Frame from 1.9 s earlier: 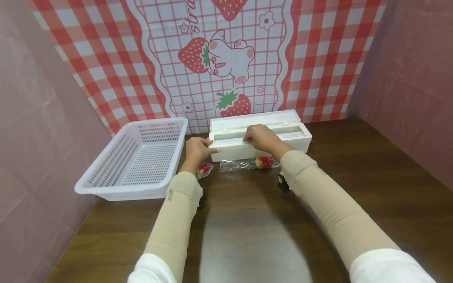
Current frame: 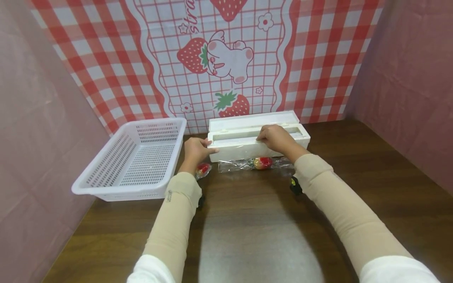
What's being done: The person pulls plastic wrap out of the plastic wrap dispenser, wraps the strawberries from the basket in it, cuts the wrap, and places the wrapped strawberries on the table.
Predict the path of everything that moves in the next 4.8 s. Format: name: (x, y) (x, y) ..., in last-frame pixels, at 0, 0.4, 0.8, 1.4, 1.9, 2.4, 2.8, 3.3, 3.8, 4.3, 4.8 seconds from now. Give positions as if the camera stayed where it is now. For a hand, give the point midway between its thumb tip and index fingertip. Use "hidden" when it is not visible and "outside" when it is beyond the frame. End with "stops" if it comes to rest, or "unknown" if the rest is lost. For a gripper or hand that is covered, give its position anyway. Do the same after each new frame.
right hand: (262, 140) (267, 140) (272, 140) (279, 139) (282, 139) (285, 139) (287, 138) (294, 138) (301, 137) (306, 136) (308, 135)

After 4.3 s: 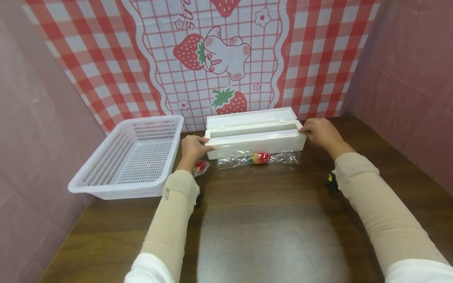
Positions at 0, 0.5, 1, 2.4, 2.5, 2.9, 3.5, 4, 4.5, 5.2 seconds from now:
red and yellow strawberry: (261, 158) (261, 158) (259, 158) (257, 173) (258, 174) (259, 172) (259, 176) (259, 179) (259, 175) (258, 173)
clear plastic wrap sheet: (251, 159) (251, 159) (246, 158) (242, 169) (243, 169) (250, 169) (258, 171) (257, 179) (257, 175) (257, 173)
left hand: (216, 144) (216, 144) (217, 145) (211, 143) (214, 139) (254, 165) (259, 178) (256, 176) (255, 167) (245, 173)
right hand: (304, 133) (305, 132) (264, 159) (262, 175) (262, 175) (266, 170) (269, 174) (269, 174) (268, 170) (277, 173)

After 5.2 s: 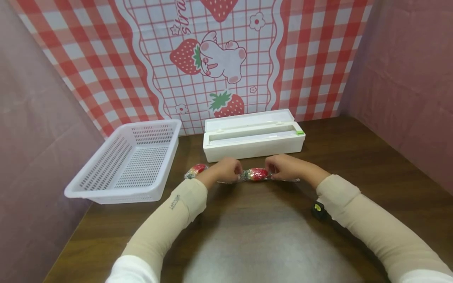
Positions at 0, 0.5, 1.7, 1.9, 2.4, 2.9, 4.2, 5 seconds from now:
red and yellow strawberry: (256, 175) (259, 174) (263, 157) (262, 154) (264, 148) (265, 149) (269, 145) (268, 147)
clear plastic wrap sheet: (255, 175) (263, 174) (263, 158) (262, 154) (265, 148) (266, 148) (258, 144) (262, 145)
left hand: (244, 176) (257, 170) (269, 161) (270, 157) (268, 149) (270, 148) (248, 142) (259, 142)
right hand: (275, 174) (285, 167) (273, 147) (273, 146) (272, 145) (268, 150) (273, 143) (275, 144)

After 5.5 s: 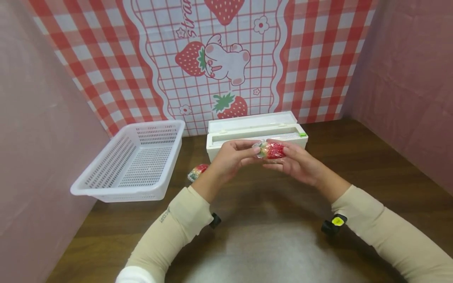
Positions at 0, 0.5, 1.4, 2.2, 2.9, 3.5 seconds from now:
red and yellow strawberry: (271, 150) (264, 155) (256, 157) (242, 155) (225, 170) hidden
clear plastic wrap sheet: (266, 149) (262, 155) (256, 157) (242, 155) (226, 170) hidden
left hand: (263, 146) (257, 151) (260, 154) (246, 157) (230, 173) unknown
right hand: (276, 145) (274, 151) (264, 154) (263, 150) (269, 157) unknown

